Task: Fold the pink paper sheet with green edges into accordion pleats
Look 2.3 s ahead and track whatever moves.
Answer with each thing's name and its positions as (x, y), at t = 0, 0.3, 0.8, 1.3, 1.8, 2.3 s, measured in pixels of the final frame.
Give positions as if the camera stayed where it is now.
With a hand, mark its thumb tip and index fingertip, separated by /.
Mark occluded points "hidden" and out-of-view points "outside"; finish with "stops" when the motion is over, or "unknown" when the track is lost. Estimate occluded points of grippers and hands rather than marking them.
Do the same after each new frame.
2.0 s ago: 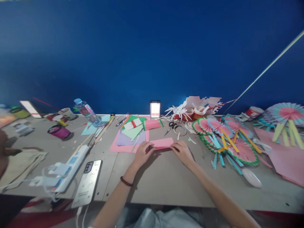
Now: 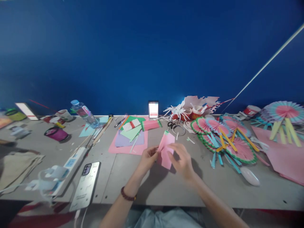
pink paper sheet with green edges: (165, 151) (168, 160) (165, 160) (163, 158) (161, 155) (161, 146)
left hand: (164, 153)/(163, 148) (165, 158)/(166, 153) (158, 153)/(158, 152) (155, 150)/(152, 153) (154, 149)/(154, 150) (151, 152)/(155, 152)
right hand: (169, 151)/(166, 146) (172, 143)/(171, 137) (170, 148)/(174, 150) (170, 148)/(171, 150) (171, 147)/(170, 148) (173, 150)/(171, 153)

